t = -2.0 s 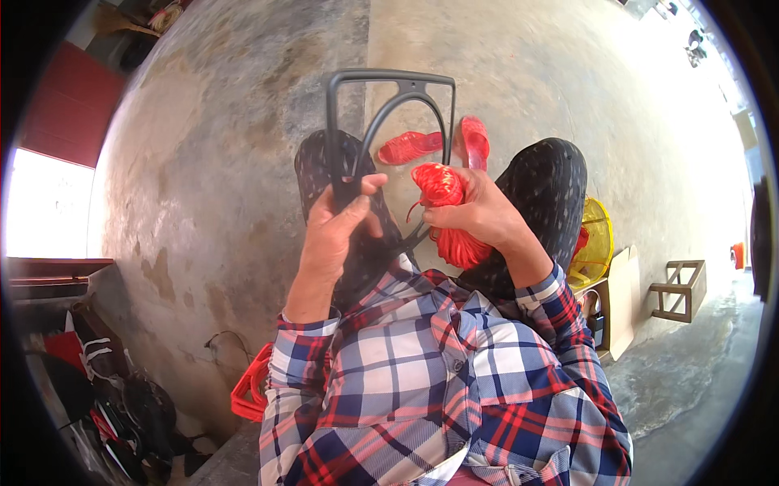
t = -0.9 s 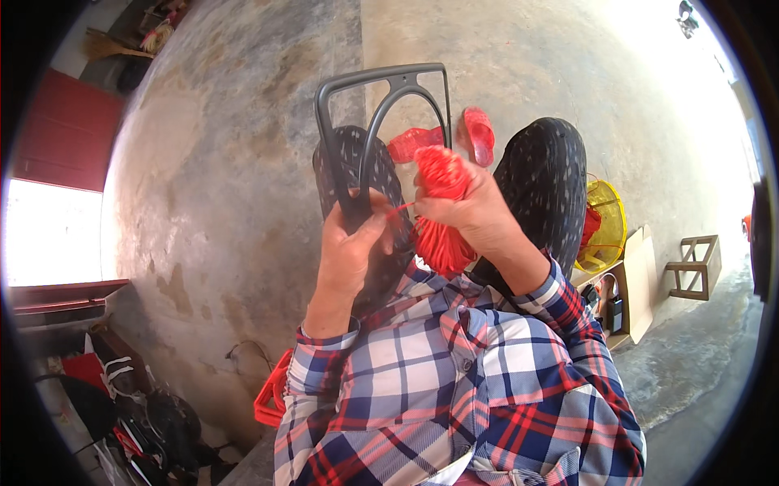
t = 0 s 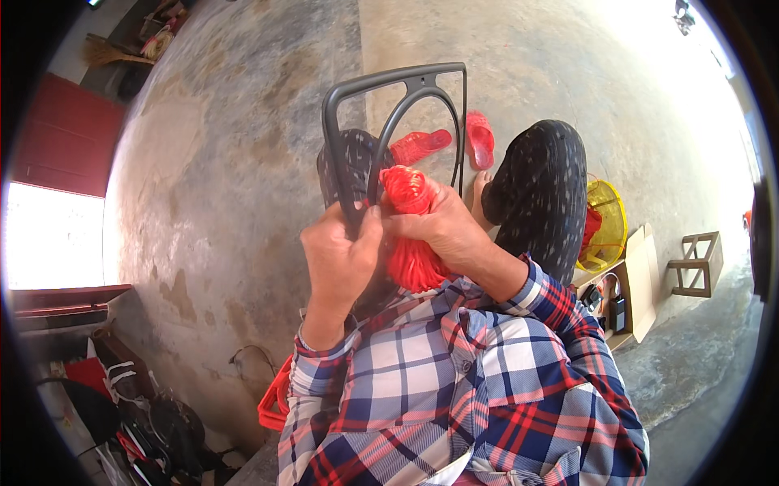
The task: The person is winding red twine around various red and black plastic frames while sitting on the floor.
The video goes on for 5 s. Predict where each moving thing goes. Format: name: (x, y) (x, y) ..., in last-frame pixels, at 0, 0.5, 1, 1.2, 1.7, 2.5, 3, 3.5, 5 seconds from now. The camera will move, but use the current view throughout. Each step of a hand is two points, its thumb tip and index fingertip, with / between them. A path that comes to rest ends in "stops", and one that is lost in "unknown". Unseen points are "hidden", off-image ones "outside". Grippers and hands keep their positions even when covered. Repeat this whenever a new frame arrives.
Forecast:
black plastic frame with inner ring: (399, 154) (404, 150) (406, 151) (408, 151) (419, 157) (417, 160) (421, 163) (398, 163) (433, 190)
bundle of red twine: (411, 227) (414, 193) (416, 197) (418, 196) (420, 194) (419, 195) (420, 196) (407, 210) (432, 150)
left hand: (373, 204)/(365, 212) (384, 216)/(379, 217) (383, 218)/(383, 216) (386, 219)/(385, 216) (382, 209)/(376, 201) (380, 210)/(379, 207) (385, 208)/(380, 206) (362, 211)/(357, 198) (388, 237)/(393, 208)
right hand: (388, 221)/(381, 194) (382, 202)/(392, 164) (379, 204)/(394, 167) (385, 199)/(397, 162) (386, 192)/(398, 157) (387, 197)/(394, 161) (390, 199)/(395, 163) (431, 203)/(411, 156) (442, 116)/(404, 124)

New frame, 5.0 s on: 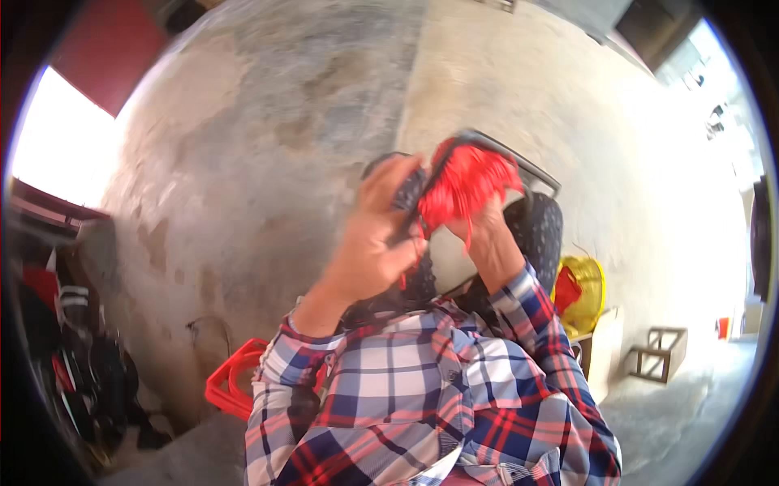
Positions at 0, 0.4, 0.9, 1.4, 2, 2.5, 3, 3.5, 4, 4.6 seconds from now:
black plastic frame with inner ring: (475, 213) (437, 214) (412, 217) (433, 216) (475, 240) (463, 230) (441, 217) (450, 212) (449, 210) (438, 209)
bundle of red twine: (469, 182) (522, 248) (614, 257) (435, 236) (422, 242) (443, 194) (558, 288) (443, 225) (431, 243) (520, 243)
left hand: (421, 241)/(435, 217) (387, 220)/(382, 211) (360, 213)/(362, 211) (387, 222)/(387, 202) (416, 253)/(427, 212) (399, 243)/(412, 224) (386, 219)/(388, 210) (403, 226)/(403, 217) (403, 223)/(406, 214) (393, 223)/(394, 204)
right hand: (487, 156)/(452, 152) (547, 231)/(514, 195) (630, 224)/(617, 230) (448, 227)/(441, 179) (462, 195)/(429, 190) (497, 182)/(483, 167) (613, 282)/(576, 272) (418, 217)/(434, 196) (413, 242)/(427, 221) (535, 223)/(529, 195)

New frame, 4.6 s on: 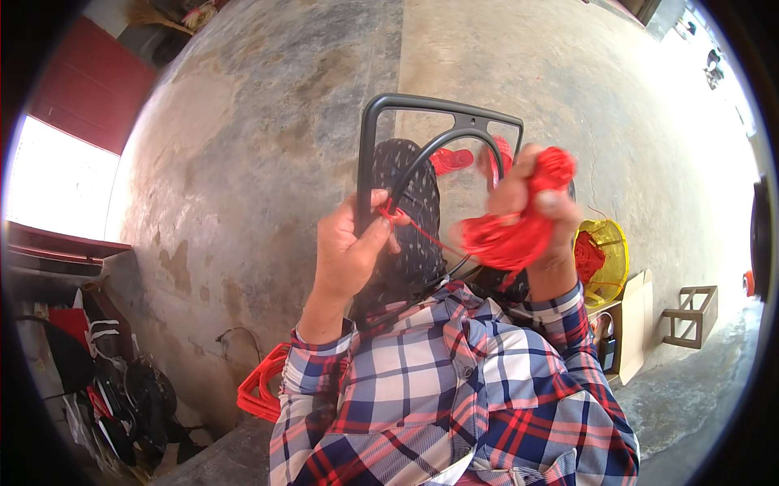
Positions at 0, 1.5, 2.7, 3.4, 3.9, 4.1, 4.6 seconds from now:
black plastic frame with inner ring: (435, 194) (447, 198) stops
bundle of red twine: (526, 219) (451, 238) (439, 235) (444, 232) (454, 223) (459, 223) (464, 242)
left hand: (388, 217)/(388, 196) (400, 219)/(394, 207) (402, 217)/(401, 202) (417, 226)/(408, 204) (411, 223)/(406, 209) (407, 223)/(401, 211) (407, 218)/(396, 204)
right hand: (539, 194)/(528, 164) (447, 231)/(439, 215) (424, 201)/(424, 194) (427, 208)/(428, 198) (437, 217)/(440, 215) (443, 220)/(450, 216) (434, 270)/(440, 242)

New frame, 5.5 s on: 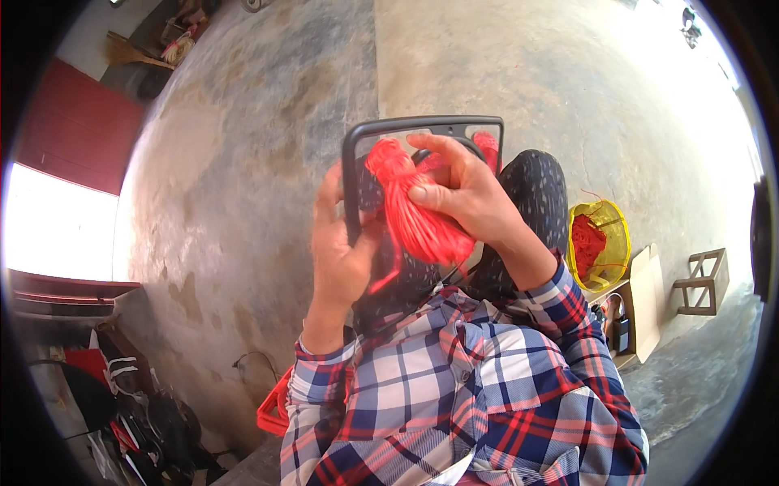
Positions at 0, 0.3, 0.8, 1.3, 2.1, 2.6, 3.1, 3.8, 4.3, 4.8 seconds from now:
black plastic frame with inner ring: (421, 213) (433, 213) (445, 217) (407, 214) (398, 212) (400, 207) (400, 206) (398, 205) stops
bundle of red twine: (414, 204) (416, 216) (406, 215) (522, 213) (448, 242) (457, 240) (472, 236) stops
left hand: (375, 213)/(377, 188) (395, 227)/(383, 174) (401, 242)/(393, 196) (355, 231)/(353, 223) (323, 227)/(359, 234) (338, 229)/(372, 240) (328, 230)/(366, 241) (354, 239)/(359, 239) (358, 235)/(356, 232) (356, 233)/(353, 227)
right hand: (408, 182)/(409, 149) (423, 182)/(415, 183) (431, 158)/(406, 157) (567, 172)/(524, 163) (440, 227)/(441, 214) (388, 239)/(384, 229) (399, 189)/(402, 185) (376, 232)/(385, 237) (379, 256)/(381, 256) (376, 259)/(370, 255)

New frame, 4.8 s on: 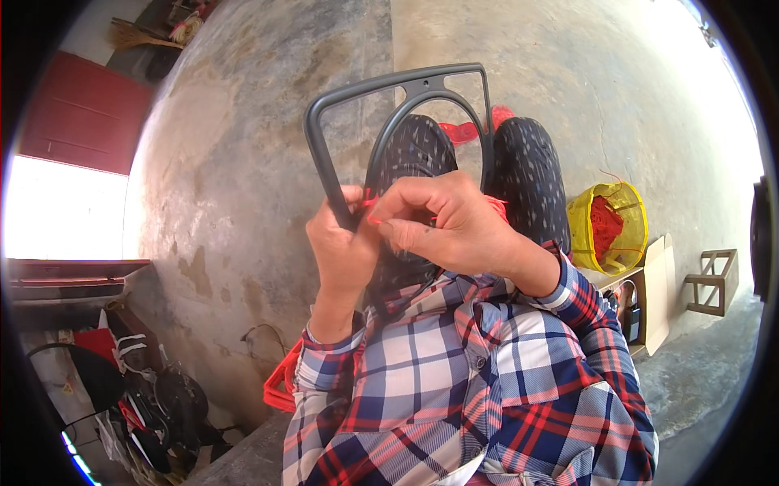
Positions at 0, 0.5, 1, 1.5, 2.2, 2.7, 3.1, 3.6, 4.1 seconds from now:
black plastic frame with inner ring: (410, 173) (404, 179) (409, 176) (438, 176) (438, 177) (412, 179) (437, 175) (463, 182) (439, 179)
bundle of red twine: (495, 209) (467, 214) (459, 186) (405, 186) (465, 156) (573, 169) (436, 187) (442, 184) (509, 182)
left hand: (369, 201)/(366, 194) (355, 201)/(359, 201) (364, 201)/(360, 199) (394, 197)/(384, 148) (388, 203)/(384, 201) (359, 187)/(365, 184) (394, 188)/(383, 152) (420, 212)/(416, 159) (388, 197)/(389, 198)
right hand: (391, 230)/(384, 225) (472, 215)/(467, 188) (472, 191)/(466, 150) (465, 134)/(437, 142) (505, 135)/(484, 131) (619, 133)/(584, 127) (439, 164)/(426, 126) (447, 128)/(423, 136) (537, 151)/(501, 145)

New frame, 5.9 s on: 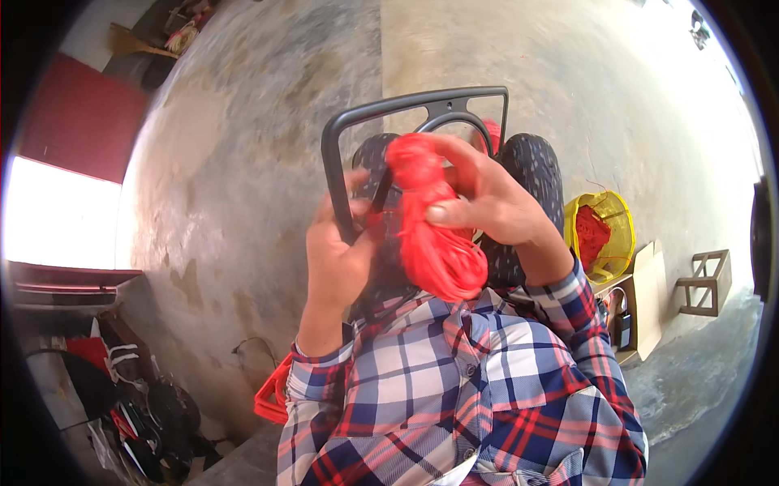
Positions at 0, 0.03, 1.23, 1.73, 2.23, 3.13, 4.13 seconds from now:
black plastic frame with inner ring: (421, 188) (423, 188) (426, 195) (430, 192) (432, 192) (410, 192) (445, 198)
bundle of red twine: (432, 219) (427, 213) (488, 199) (431, 208) (428, 217) (459, 184) (428, 154)
left hand: (381, 220)/(374, 201) (385, 220)/(378, 197) (388, 220)/(379, 202) (389, 214)/(386, 212) (397, 217)/(393, 212) (366, 214)/(358, 200) (416, 232)/(400, 214)
right hand: (436, 206)/(420, 151) (419, 206)/(408, 149) (523, 159)/(479, 157) (403, 212)/(412, 172) (403, 224)/(415, 190) (491, 168)/(479, 128) (464, 138)/(441, 133)

